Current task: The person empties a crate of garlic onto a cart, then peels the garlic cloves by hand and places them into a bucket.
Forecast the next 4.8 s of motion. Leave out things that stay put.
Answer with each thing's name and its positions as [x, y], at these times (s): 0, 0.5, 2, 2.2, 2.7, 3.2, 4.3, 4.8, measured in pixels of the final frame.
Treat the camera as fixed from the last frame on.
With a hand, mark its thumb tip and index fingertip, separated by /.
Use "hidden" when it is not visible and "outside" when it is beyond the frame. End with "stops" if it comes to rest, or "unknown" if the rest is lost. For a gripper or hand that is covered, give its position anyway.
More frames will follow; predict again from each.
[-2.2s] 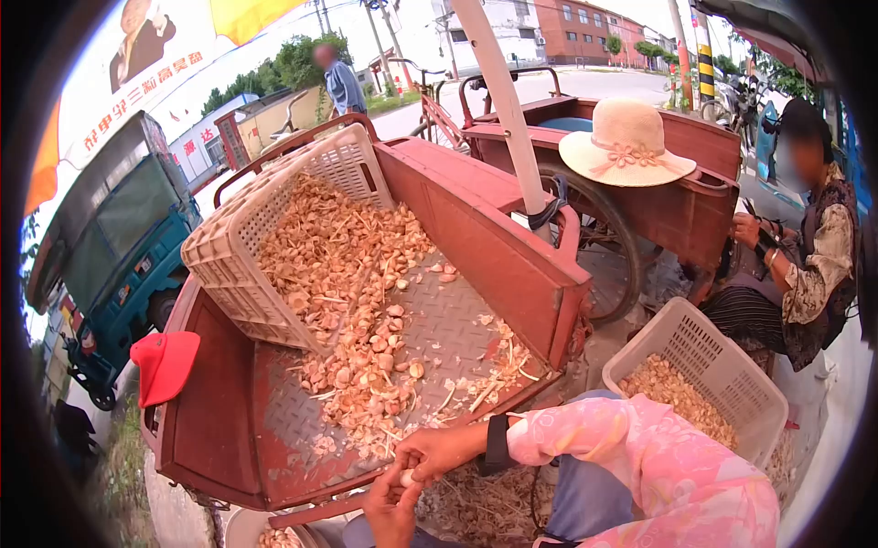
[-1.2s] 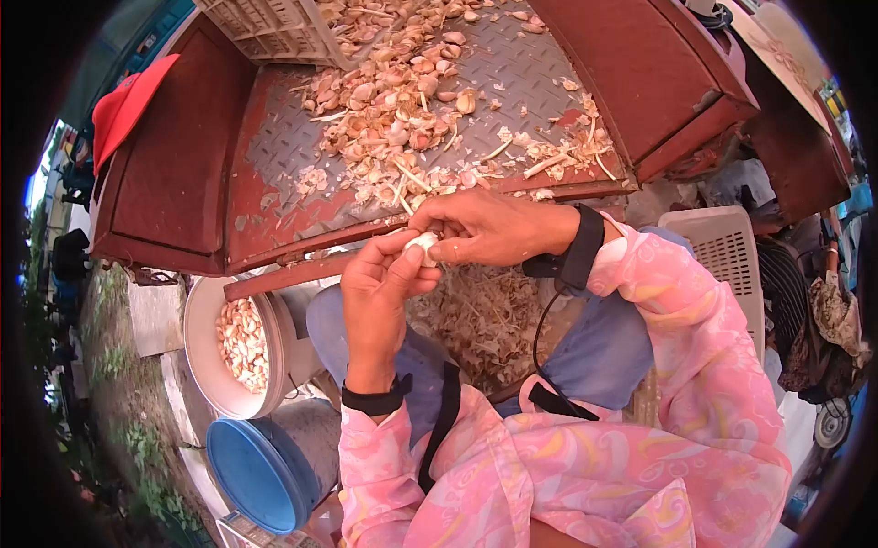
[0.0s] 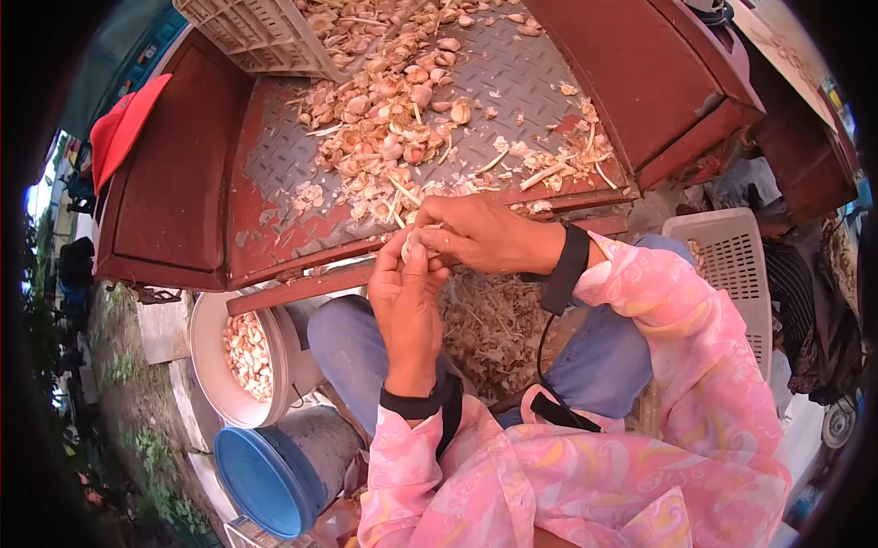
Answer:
pale garlic clove cluster: [413, 247] [403, 255] [380, 307] [230, 347] hidden hidden hidden hidden
small garlic clove: hidden hidden hidden hidden [398, 206] [393, 228] hidden hidden
left hand: [418, 240]/[414, 219] [411, 254]/[415, 239] [347, 267]/[364, 262] [195, 333]/[208, 322] [380, 224]/[377, 213] [372, 224]/[393, 220] outside [191, 355]/[195, 341]
right hand: [429, 237]/[429, 231] [422, 253]/[440, 241] [404, 196]/[394, 186] [423, 157]/[408, 152] [412, 208]/[395, 188] [408, 221]/[394, 207] [444, 218]/[437, 212] [423, 212]/[410, 197]

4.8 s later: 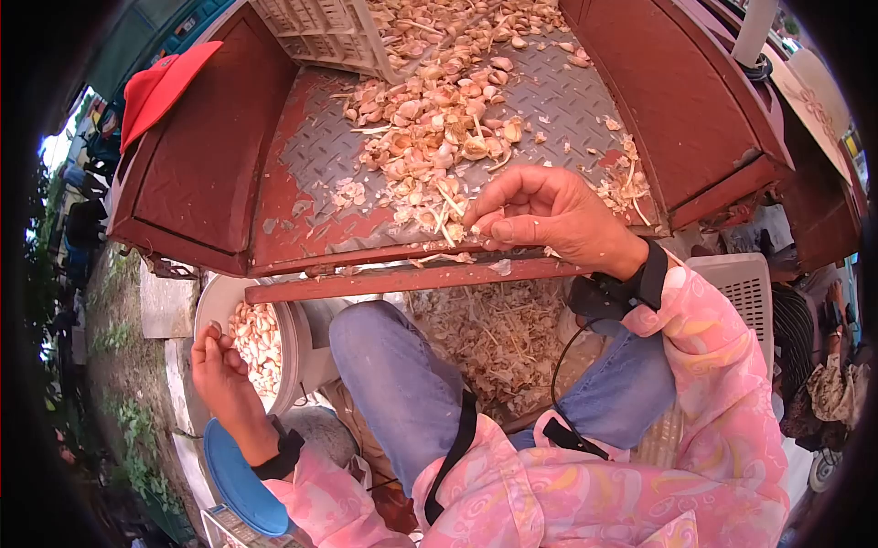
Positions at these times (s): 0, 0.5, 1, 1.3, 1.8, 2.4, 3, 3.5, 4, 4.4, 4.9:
dry garlic stalk: hidden hidden hidden hidden hidden [446, 209] [426, 207] [477, 151] hidden hidden hidden
small garlic clove: hidden hidden hidden hidden hidden hidden [466, 217] [408, 244] hidden hidden hidden
brownish garlic clove: hidden hidden hidden hidden hidden hidden hidden hidden hidden [458, 229] [468, 245]
left hand: [204, 339]/[209, 324] [453, 189]/[445, 165] [446, 192]/[437, 177] [435, 240]/[495, 242] [213, 319]/[215, 305] [475, 210]/[458, 190] [455, 208]/[461, 211] [387, 231]/[401, 224] [304, 291]/[304, 275] [458, 236]/[460, 233] [449, 243]/[460, 240]
right hand: [496, 226]/[482, 209] [702, 507]/[669, 529] [726, 508]/[732, 519] [483, 310]/[482, 294] [438, 188]/[446, 168] [466, 190]/[472, 191] [472, 199]/[475, 196] [512, 148]/[511, 144] [469, 218]/[471, 204] [468, 234]/[473, 219] [480, 265]/[474, 259]

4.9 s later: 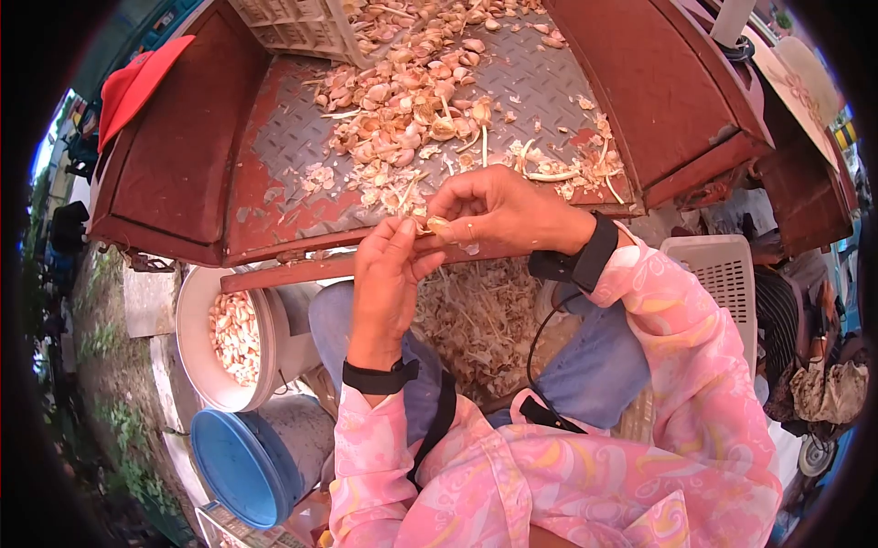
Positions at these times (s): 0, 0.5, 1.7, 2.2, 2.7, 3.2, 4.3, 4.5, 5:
brownish garlic clove: [431, 223] [465, 265] [364, 280] hidden hidden hidden hidden hidden hidden
yellowish garlic clove: hidden hidden hidden hidden [431, 199] [435, 249] [420, 289] [292, 278] hidden
left hand: [412, 222]/[424, 220] [464, 267]/[481, 273] [348, 241]/[377, 238] [265, 512]/[279, 518] [251, 425]/[262, 425] [427, 238]/[440, 221] [391, 251]/[406, 236] [263, 268]/[278, 247] [186, 413]/[198, 410]
right hand: [442, 243]/[437, 237] [429, 235]/[448, 223] [490, 114]/[485, 107] [487, 136]/[489, 128] [447, 189]/[446, 181] [447, 238]/[444, 226] [433, 301]/[416, 271] [440, 195]/[435, 175] [456, 175]/[456, 167]

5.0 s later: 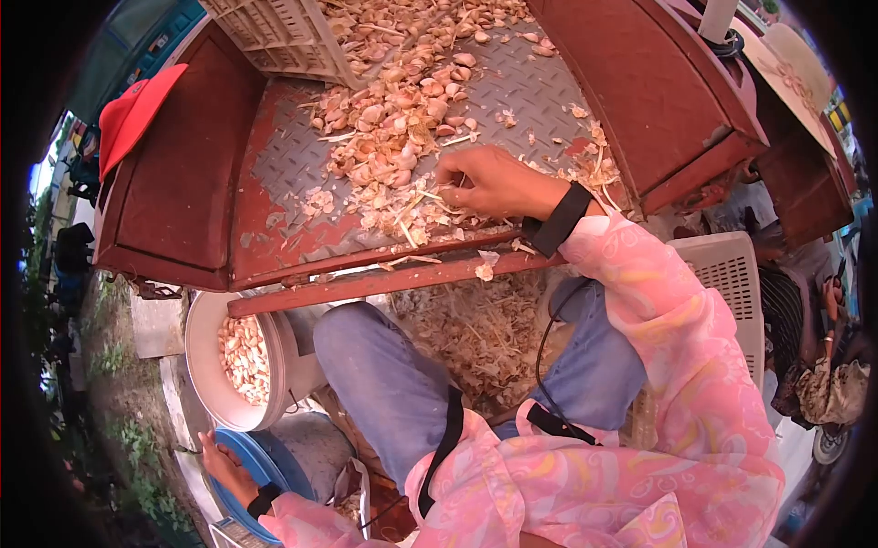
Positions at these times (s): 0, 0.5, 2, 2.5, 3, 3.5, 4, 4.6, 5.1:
papery garlic clove: hidden [397, 262] [425, 238] [414, 284] hidden hidden hidden hidden hidden
small garlic clove: hidden hidden [432, 194] [427, 166] [412, 179] hidden hidden hidden hidden
slim garlic clove: hidden hidden hidden hidden hidden hidden hidden [392, 249] [403, 266]
left hand: [198, 433]/[210, 430] [406, 266]/[391, 232] [417, 226]/[429, 222] [398, 286]/[417, 258] outside outside [228, 341]/[226, 328] [384, 253]/[383, 239] [400, 272]/[393, 268]
right hand: [452, 195]/[452, 187] [396, 258]/[402, 257] [438, 202]/[428, 182] [443, 180]/[439, 174] [417, 185]/[412, 180] [291, 261]/[283, 236] [490, 141]/[480, 135] [405, 250]/[395, 235] [413, 270]/[416, 254]

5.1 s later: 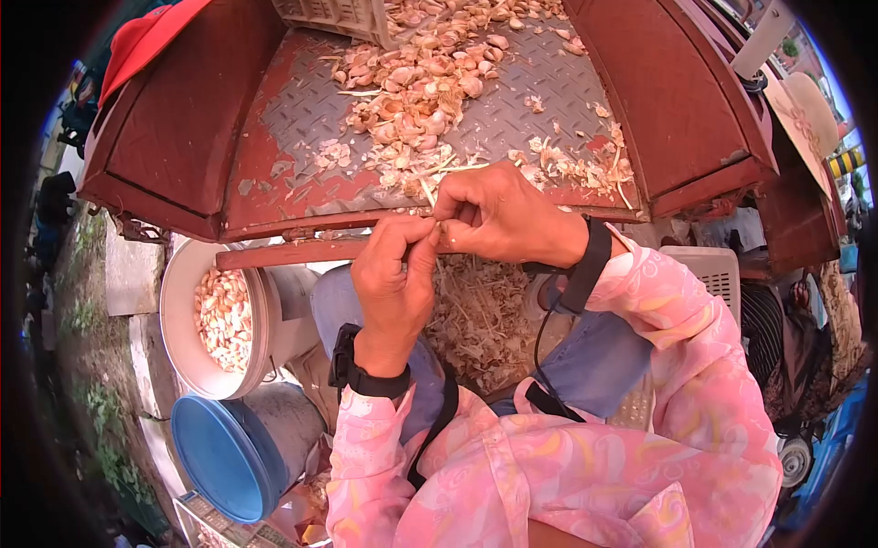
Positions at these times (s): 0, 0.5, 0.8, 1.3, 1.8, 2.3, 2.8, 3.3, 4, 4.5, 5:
slim garlic clove: [438, 226] [322, 248] [210, 322] hidden hidden hidden hidden hidden hidden hidden hidden
pinkish garlic clove: hidden hidden hidden hidden [447, 172] [544, 419] hidden hidden hidden hidden hidden
small pale garlic clove: hidden hidden hidden hidden hidden [481, 139] [445, 153] hidden hidden hidden hidden
yellowish garlic clove: hidden hidden hidden hidden hidden hidden hidden hidden [446, 122] [442, 183] [402, 236]
left hand: [433, 232]/[427, 227] [314, 253]/[313, 247] [211, 311]/[205, 306] [423, 220]/[425, 191] [449, 184]/[443, 168] [534, 415]/[536, 366] outside outside [263, 251]/[252, 230] [439, 195]/[437, 176] [374, 213]/[407, 203]
right hand: [448, 231]/[453, 215] [454, 182]/[465, 175] [446, 163]/[411, 128] [424, 162]/[418, 148] [453, 167]/[447, 146] [490, 142]/[490, 134] [455, 167]/[446, 153] [259, 249]/[249, 220] [455, 129]/[449, 121] [447, 196]/[445, 193] [417, 213]/[423, 192]

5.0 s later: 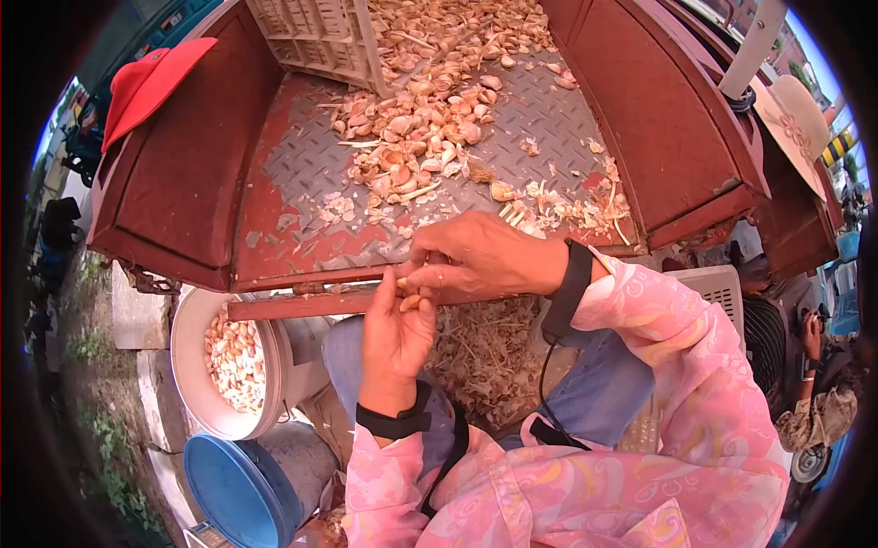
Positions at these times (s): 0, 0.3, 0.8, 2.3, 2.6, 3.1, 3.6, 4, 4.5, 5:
plump white garlic clove: hidden hidden [442, 197] hidden [539, 274] [484, 202] [258, 347] hidden hidden hidden
pale garlic clove: hidden hidden hidden hidden hidden hidden hidden [439, 206] [453, 294] hidden
left hand: [381, 270]/[412, 260] [196, 327]/[201, 312] [408, 201]/[398, 183] [400, 175]/[392, 159] [414, 185]/[411, 179] [389, 187]/[411, 180] [232, 319]/[252, 308] [310, 298]/[319, 279] [440, 287]/[450, 273] outside
right hand: [422, 272]/[426, 250] [434, 170]/[428, 161] [446, 188]/[444, 186] outside [541, 291]/[541, 256] [485, 205]/[484, 196] [439, 201]/[435, 186] [452, 209]/[446, 202] [483, 277]/[478, 269] [427, 190]/[417, 177]

